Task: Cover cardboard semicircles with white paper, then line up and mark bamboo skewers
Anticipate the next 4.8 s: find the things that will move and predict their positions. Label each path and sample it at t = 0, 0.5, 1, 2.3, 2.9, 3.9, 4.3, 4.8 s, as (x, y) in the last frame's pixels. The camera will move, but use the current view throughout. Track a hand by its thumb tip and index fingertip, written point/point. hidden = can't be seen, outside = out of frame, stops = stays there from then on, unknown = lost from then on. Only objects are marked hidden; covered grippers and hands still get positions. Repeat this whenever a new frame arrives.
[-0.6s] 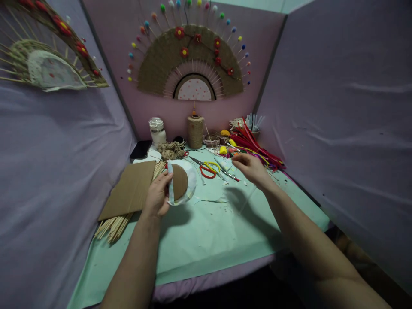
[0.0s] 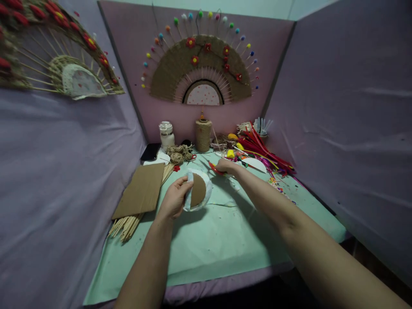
cardboard semicircle with white paper cover: (198, 191) (199, 190) (198, 190) (202, 190) (204, 193) (202, 188) (194, 180) (195, 179)
scissors with red and yellow handles: (214, 167) (230, 161) (214, 203) (225, 191) (225, 190) (230, 178) (230, 183) (225, 175)
left hand: (196, 181)/(195, 178) (199, 182)/(198, 178) (200, 181)/(197, 178) (201, 183)/(200, 176) (205, 185)/(203, 178) (200, 182)/(198, 178) (187, 179)/(183, 172) (195, 179)/(194, 174)
right hand: (210, 167)/(212, 165) (223, 165)/(227, 162) (213, 193)/(220, 198) (224, 199)/(229, 190) (224, 198)/(230, 192) (225, 182)/(235, 184) (219, 185)/(224, 190) (210, 180)/(220, 180)

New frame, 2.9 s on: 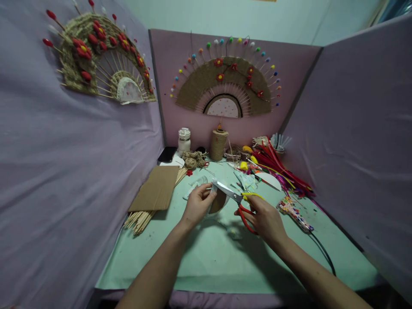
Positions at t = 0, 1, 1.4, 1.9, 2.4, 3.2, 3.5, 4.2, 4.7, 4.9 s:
cardboard semicircle with white paper cover: (218, 200) (216, 195) (209, 185) (210, 184) (197, 176) (197, 181) (196, 181) (197, 182) (199, 184) (202, 183)
scissors with red and yellow handles: (239, 200) (245, 188) (245, 194) (242, 185) (232, 198) (230, 198) (231, 198) (230, 199) (233, 196) (232, 186)
left hand: (219, 192)/(217, 185) (215, 188)/(212, 184) (204, 183)/(200, 176) (210, 185)/(209, 180) (195, 178)/(195, 172) (195, 182)/(197, 176) (195, 182)/(193, 177) (196, 181)/(195, 176) (196, 183)/(197, 178) (199, 183)/(202, 178)
right hand: (236, 208)/(243, 204) (238, 193)/(249, 196) (232, 194)/(237, 200) (225, 188)/(234, 190) (226, 205)/(235, 200) (226, 202)/(237, 199) (227, 202)/(239, 199) (224, 204)/(236, 201) (227, 197)/(237, 203) (228, 188)/(235, 193)

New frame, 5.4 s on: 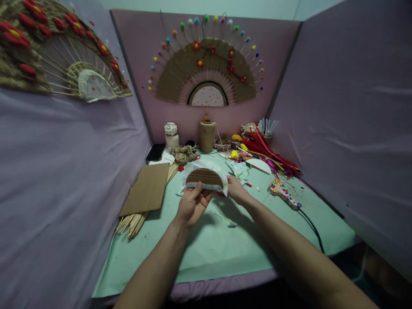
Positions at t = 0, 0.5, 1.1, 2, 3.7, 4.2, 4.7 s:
cardboard semicircle with white paper cover: (205, 179) (214, 183) (206, 183) (212, 186) (215, 189) stops
colorful patterned hot glue gun: (283, 194) (283, 194) (283, 194) (282, 189) (249, 204) stops
left hand: (201, 181)/(201, 173) (214, 185)/(214, 180) (212, 184)/(211, 180) (212, 186)/(211, 181) (217, 187)/(216, 185) stops
right hand: (214, 181)/(213, 184) (231, 173)/(215, 175) (216, 215)/(211, 178) (280, 193)/(283, 187) (245, 214)/(239, 212) unknown

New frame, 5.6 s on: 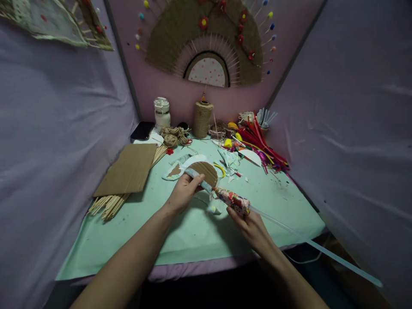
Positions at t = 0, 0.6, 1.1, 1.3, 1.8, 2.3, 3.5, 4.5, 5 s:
cardboard semicircle with white paper cover: (203, 174) (202, 174) (198, 173) (199, 172) (204, 172) (204, 170) (201, 169) (193, 165) (198, 169)
colorful patterned hot glue gun: (234, 201) (231, 202) (263, 181) (268, 181) (272, 190) stops
left hand: (206, 174)/(206, 172) (204, 172)/(205, 170) (199, 170)/(196, 167) (198, 172)/(195, 167) (200, 173)/(200, 165) (203, 173)/(201, 166) (200, 172)/(198, 166) (190, 168)/(189, 161) (198, 172)/(198, 165)
right hand: (228, 207)/(221, 197) (226, 209)/(220, 199) (257, 186)/(255, 182) (265, 187)/(267, 187) (233, 178)/(222, 180) (224, 171)/(216, 175) (232, 173)/(215, 182) (219, 185)/(216, 185) (217, 178)/(215, 186)

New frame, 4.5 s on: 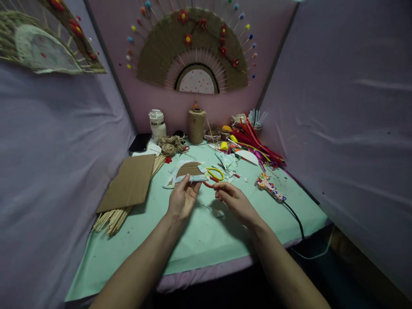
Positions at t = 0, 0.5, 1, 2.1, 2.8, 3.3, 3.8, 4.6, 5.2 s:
cardboard semicircle with white paper cover: (191, 172) (197, 175) (198, 177) (204, 178) (208, 176) (206, 176) (227, 178) (218, 208) (221, 206)
left hand: (189, 175)/(188, 168) (197, 177)/(196, 171) (197, 179)/(196, 177) (205, 181)/(203, 180) stops
right hand: (218, 188)/(216, 188) (216, 182)/(215, 190) (233, 180)/(214, 187) (209, 208)/(217, 185) (232, 179)/(224, 180) (226, 180)/(222, 175) (230, 176)/(229, 175) (220, 199)/(224, 197) (221, 198)/(227, 196)

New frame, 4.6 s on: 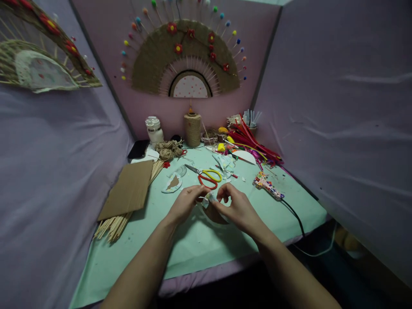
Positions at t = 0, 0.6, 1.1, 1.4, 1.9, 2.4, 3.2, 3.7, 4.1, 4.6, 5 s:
cardboard semicircle with white paper cover: (214, 209) (218, 208) (181, 193) (175, 193) (181, 201) (185, 214) (188, 222) (189, 220) (197, 202) (202, 200) (202, 200)
scissors with red and yellow handles: (203, 175) (203, 175) (201, 174) (201, 174) (218, 174) (231, 191) (229, 196) (229, 195) (211, 185) (211, 190) (211, 190)
left hand: (207, 187)/(213, 193) (214, 207)/(215, 187) (183, 183)/(185, 171) (176, 183)/(179, 171) (184, 188)/(189, 175) (191, 201)/(199, 186) (194, 210)/(203, 193) (194, 210)/(205, 192) (201, 196)/(202, 183) (208, 198)/(208, 191) (207, 197)/(207, 189)
right hand: (216, 201)/(219, 199) (217, 199)/(223, 197) (212, 179)/(213, 178) (205, 180)/(208, 178) (216, 187)/(221, 176) (235, 212)/(233, 189) (232, 209)/(232, 194) (228, 203)/(237, 197) (211, 187)/(216, 187) (202, 181)/(204, 186) (205, 188)/(203, 181)

